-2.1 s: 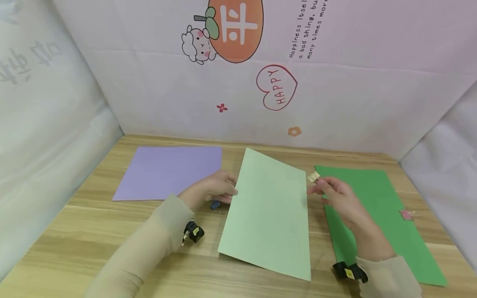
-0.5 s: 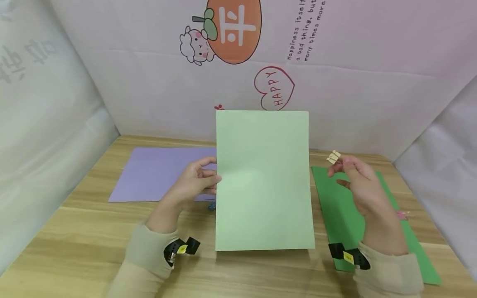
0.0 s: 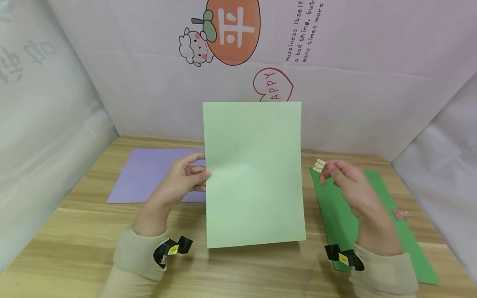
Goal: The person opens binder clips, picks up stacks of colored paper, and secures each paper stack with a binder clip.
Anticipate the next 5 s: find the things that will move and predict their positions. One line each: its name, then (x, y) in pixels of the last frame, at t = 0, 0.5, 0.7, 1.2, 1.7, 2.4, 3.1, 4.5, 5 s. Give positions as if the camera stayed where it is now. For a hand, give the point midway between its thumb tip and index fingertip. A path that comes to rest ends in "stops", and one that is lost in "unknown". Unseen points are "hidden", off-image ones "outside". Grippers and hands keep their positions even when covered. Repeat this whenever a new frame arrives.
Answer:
light green paper stack: (254, 173) (255, 176) (255, 177) (256, 178) (257, 181) (259, 182) (261, 182) (271, 198) (273, 204)
yellow binder clip: (320, 166) (313, 172) (310, 174) (307, 176) (303, 180) (303, 181) (306, 180) (311, 191) (309, 196)
left hand: (216, 165) (217, 167) (218, 168) (219, 169) (221, 170) (222, 171) (223, 171) (236, 182) (240, 188)
right hand: (330, 168) (323, 172) (319, 174) (317, 176) (312, 179) (312, 181) (317, 180) (321, 191) (318, 194)

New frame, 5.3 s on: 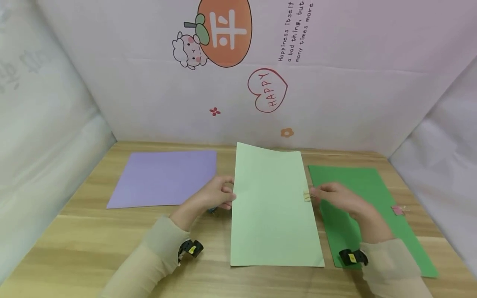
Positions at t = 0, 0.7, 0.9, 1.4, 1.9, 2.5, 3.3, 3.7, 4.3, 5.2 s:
left hand: (242, 189) (246, 193) (247, 194) (248, 194) (246, 194) (237, 184) (213, 170) (206, 169) (196, 171) (196, 175)
right hand: (316, 195) (316, 201) (317, 201) (316, 201) (316, 201) (315, 196) (300, 181) (281, 183) (255, 196) (230, 208)

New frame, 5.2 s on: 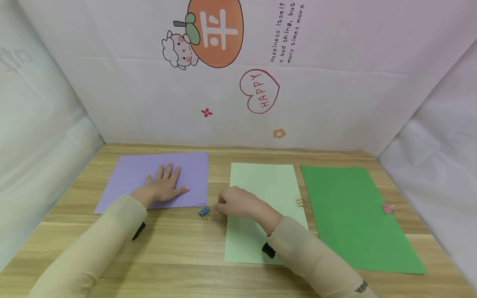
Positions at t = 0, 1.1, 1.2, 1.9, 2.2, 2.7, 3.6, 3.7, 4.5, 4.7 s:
purple paper stack: (155, 181) (155, 181) (155, 181) (155, 181) (155, 181) (155, 182) (157, 195) (157, 194) (162, 195) (162, 195)
blue binder clip: (204, 212) (203, 212) (203, 212) (213, 209) (215, 206) (219, 198) (229, 197) (230, 195) (233, 192) (234, 191)
left hand: (188, 177) (188, 176) (188, 176) (188, 177) (189, 178) (188, 179) (192, 191) (192, 190) (175, 170) (170, 169)
right hand: (223, 210) (212, 213) (212, 214) (221, 205) (221, 201) (225, 198) (236, 197) (237, 196) (240, 194) (241, 193)

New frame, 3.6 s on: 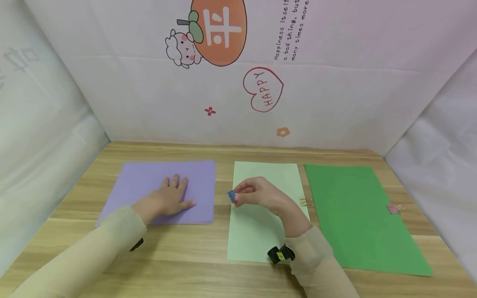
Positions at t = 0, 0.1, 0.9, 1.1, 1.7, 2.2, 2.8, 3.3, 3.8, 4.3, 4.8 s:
purple paper stack: (160, 193) (161, 192) (165, 193) (165, 193) (168, 197) (170, 200) (172, 201) (172, 201) (173, 201) (169, 201) (164, 213)
blue binder clip: (232, 196) (233, 194) (236, 191) (237, 190) (240, 188) (242, 186) (243, 184) (243, 185) (243, 185) (244, 182) (248, 179)
left hand: (195, 190) (195, 188) (178, 169) (173, 168) (169, 173) (170, 171) (169, 174) (167, 177) (166, 175) (158, 175) (150, 188)
right hand: (239, 196) (240, 195) (243, 193) (244, 192) (246, 189) (249, 187) (250, 186) (250, 186) (250, 186) (252, 182) (256, 179)

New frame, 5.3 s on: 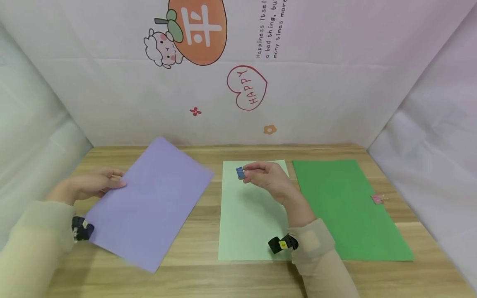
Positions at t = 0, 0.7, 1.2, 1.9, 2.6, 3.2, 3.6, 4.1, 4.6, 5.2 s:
purple paper stack: (149, 204) (158, 186) (170, 180) (184, 170) (189, 153) (209, 147) (216, 142) (219, 143) (220, 143) (222, 145)
blue binder clip: (241, 173) (253, 165) (261, 159) (278, 150) (278, 149) (273, 149) (273, 149) (272, 151) (269, 152) (265, 152)
left hand: (133, 181) (136, 174) (145, 174) (155, 170) (160, 159) (179, 152) (185, 148) (186, 150) stops
right hand: (249, 172) (261, 164) (270, 159) (288, 151) (288, 149) (284, 151) (284, 149) (281, 150) (278, 150) (274, 152)

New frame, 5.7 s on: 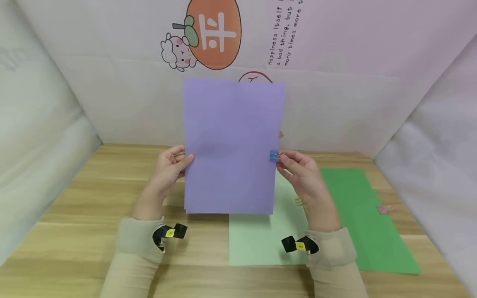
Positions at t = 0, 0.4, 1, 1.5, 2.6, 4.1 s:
purple paper stack: (232, 147) (224, 152) (202, 164) (189, 168) (175, 186) (176, 207)
blue binder clip: (274, 156) (265, 163) (244, 172) (231, 175) (214, 185) (212, 198)
left hand: (200, 153) (192, 157) (170, 166) (158, 169) (149, 180) (151, 196)
right hand: (285, 156) (276, 163) (254, 175) (241, 177) (223, 188) (221, 198)

